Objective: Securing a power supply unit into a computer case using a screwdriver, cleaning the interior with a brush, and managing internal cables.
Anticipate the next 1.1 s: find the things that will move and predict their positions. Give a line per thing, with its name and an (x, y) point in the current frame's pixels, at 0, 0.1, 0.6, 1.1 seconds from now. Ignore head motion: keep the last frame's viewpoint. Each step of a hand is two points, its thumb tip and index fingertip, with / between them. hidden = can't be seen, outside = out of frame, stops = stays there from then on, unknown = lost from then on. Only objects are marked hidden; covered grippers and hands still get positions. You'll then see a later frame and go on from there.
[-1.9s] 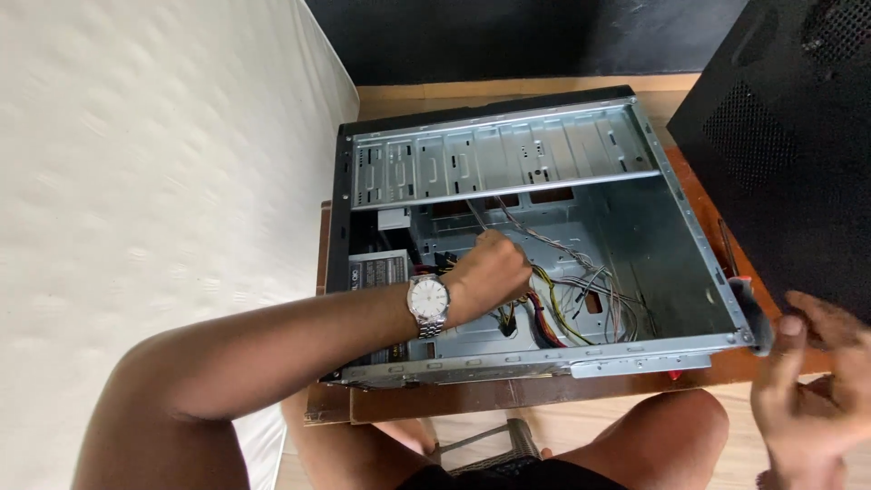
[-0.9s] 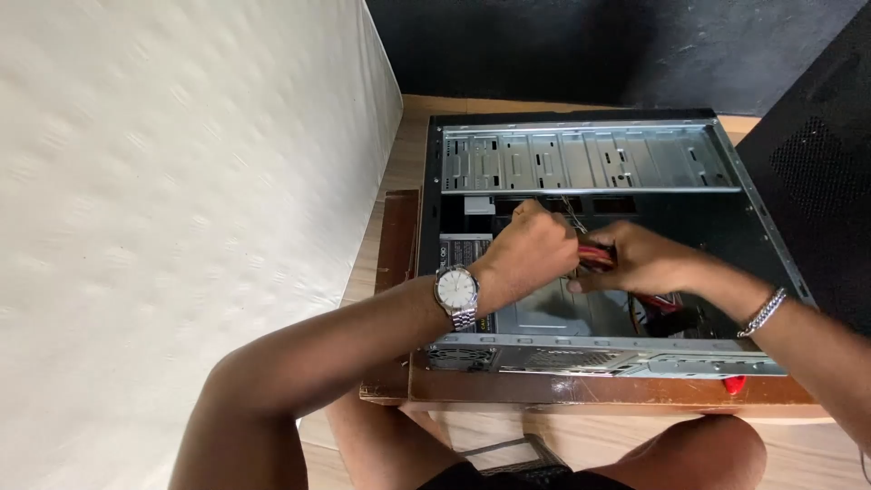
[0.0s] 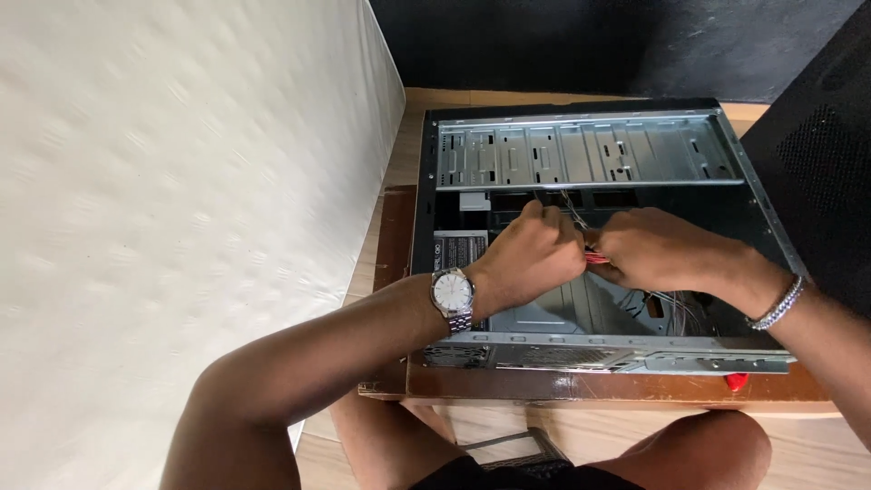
multicolored power supply cable bundle: (593, 255) (593, 257) (500, 165) (375, 201)
thin gray front-panel wires: (574, 214) (574, 214) (574, 214) (616, 258)
left hand: (561, 231)/(554, 248) (560, 232)/(550, 254) (520, 191)/(495, 186) (418, 177)/(400, 181)
right hand: (593, 270)/(609, 270) (591, 275)/(603, 266) (542, 126)/(546, 117) (594, 232)/(602, 218)

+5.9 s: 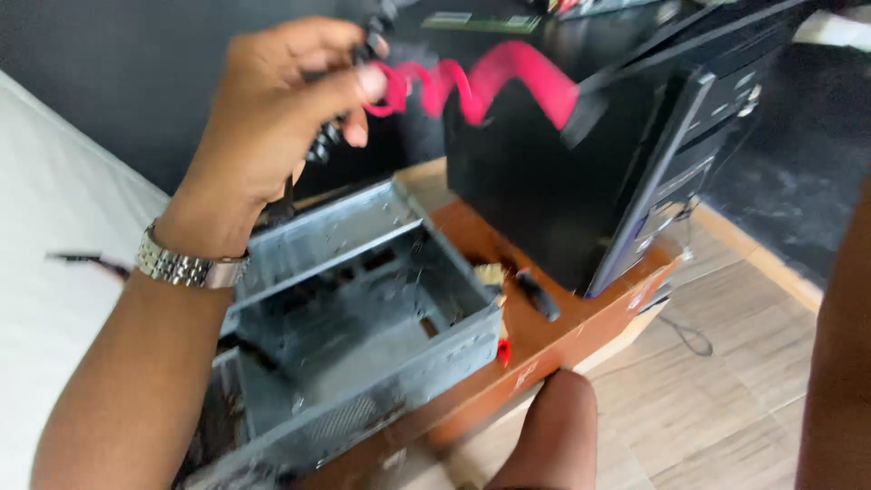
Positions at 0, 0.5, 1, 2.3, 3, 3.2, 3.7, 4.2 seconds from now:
open metal computer case: (340, 340) (340, 340) (340, 340) (340, 340) (340, 340) (340, 340) (320, 325) (329, 307)
coiled red and black SATA cables: (415, 84) (303, 198) (376, 181) (441, 256) stops
black cooling fan: hidden (592, 113) (691, 186) (352, 202) (325, 247) (334, 280) (339, 367) (337, 340)
left hand: (381, 78)/(387, 53) (289, 183)/(285, 156) (359, 174)/(362, 172) (341, 253)/(360, 211) (278, 230)/(319, 237) (288, 252)/(328, 257) (342, 371)/(332, 377) (341, 358)/(338, 352)

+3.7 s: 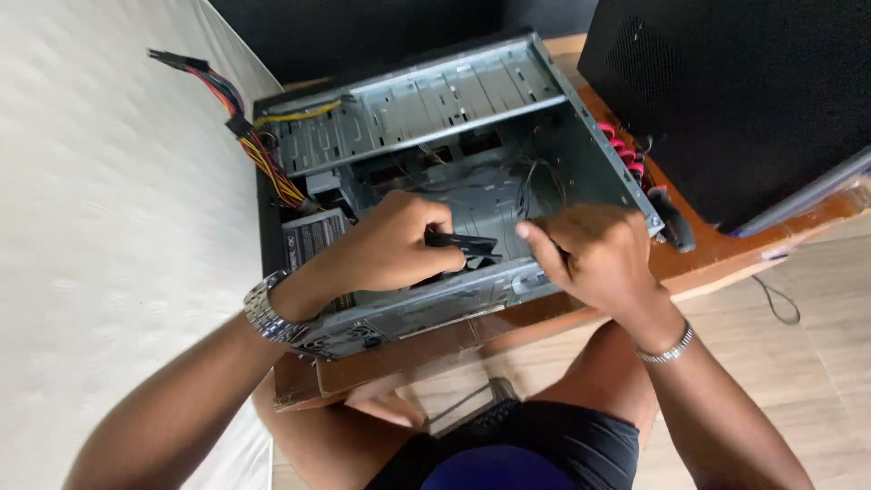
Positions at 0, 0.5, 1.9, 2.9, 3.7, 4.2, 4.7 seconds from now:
open metal computer case: (442, 197) (448, 180) (455, 174) (442, 183) stops
black cooling fan: (460, 248) (465, 218) (455, 239) (466, 237) stops
left hand: (466, 253)/(448, 256) (470, 239)/(462, 231) (437, 241)/(429, 262) (452, 238)/(419, 267) (479, 256)/(436, 245) (507, 256)/(456, 236) (480, 257)/(448, 252)
right hand: (521, 228)/(536, 234) (556, 150)/(580, 206) (557, 140)/(570, 197) (485, 241)/(472, 243) (483, 244)/(491, 229) (325, 388)/(335, 412) (296, 377)/(311, 387)

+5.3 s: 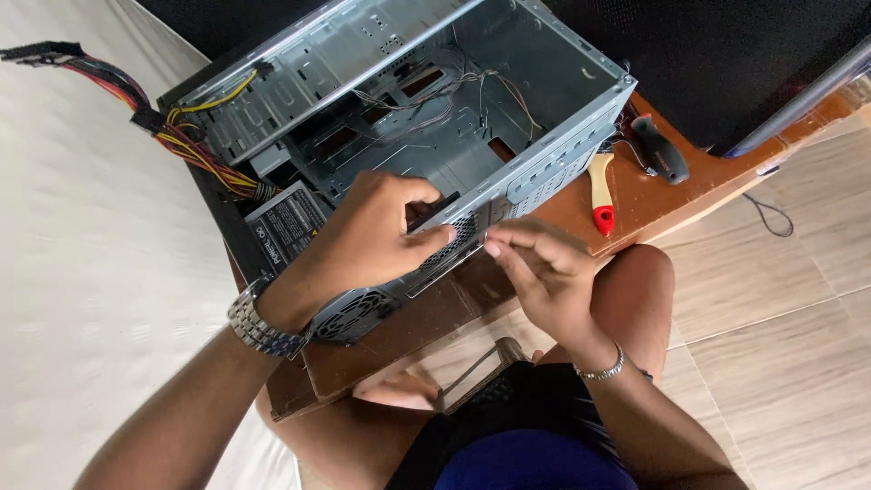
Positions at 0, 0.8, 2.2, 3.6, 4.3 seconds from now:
black cooling fan: (433, 211) (434, 206) (447, 199) stops
screwdriver with black and red handle: (644, 127) (644, 127) (644, 127) (702, 132) (580, 291)
small silver screw: (485, 238) (471, 218) (473, 216) hidden (477, 224)
left hand: (447, 229)/(441, 226) (451, 227)/(461, 194) (463, 225)/(455, 197) (472, 223)/(429, 228) (470, 224)/(433, 228)
right hand: (482, 243)/(482, 236) (480, 216)/(474, 216) (484, 209)/(477, 217) (707, 171)/(724, 149) (617, 332)/(622, 303)

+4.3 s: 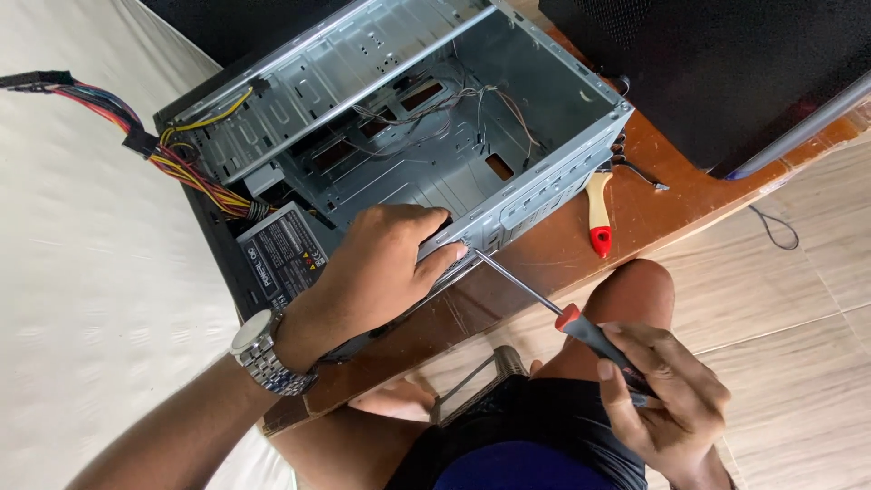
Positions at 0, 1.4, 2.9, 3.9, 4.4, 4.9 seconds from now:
screwdriver with black and red handle: (570, 321) (540, 319) (536, 334) (633, 270) (574, 338) (490, 398)
left hand: (461, 248)/(424, 252) (461, 251)/(437, 243) (463, 250)/(438, 246) (465, 256)/(453, 224) (456, 274)/(437, 232) (160, 372)/(159, 364)
right hand: (607, 363)/(613, 334) (560, 374)/(577, 336) (557, 350)/(525, 356) (604, 268)/(609, 248) (554, 342)/(547, 326) (493, 395)/(494, 386)

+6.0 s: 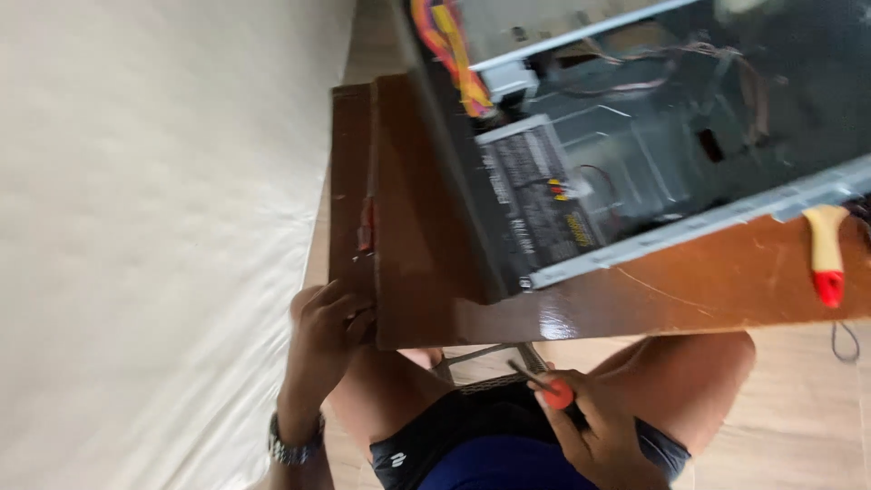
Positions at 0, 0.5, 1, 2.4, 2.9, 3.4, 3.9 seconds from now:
black cooling fan: (653, 222) (653, 222) (653, 222) (653, 222) (659, 194) (661, 195) (669, 195)
screwdriver with black and red handle: (557, 393) (596, 397) (673, 426) (710, 406) (686, 407) (691, 401) (676, 377)
small silver screw: hidden hidden (657, 353) (644, 298) (619, 300) (628, 296) (621, 274)
left hand: (365, 310)/(375, 318) (453, 351)/(452, 337) (646, 348)/(657, 336) (694, 211)/(656, 218) (629, 209)/(631, 219) (647, 208)/(647, 202) (658, 207)/(653, 206)
right hand: (542, 398)/(537, 380) (593, 433)/(600, 373) (671, 461)/(686, 404) (717, 441)/(707, 405) (692, 439)/(689, 398) (699, 432)/(682, 400) (677, 406)/(670, 368)

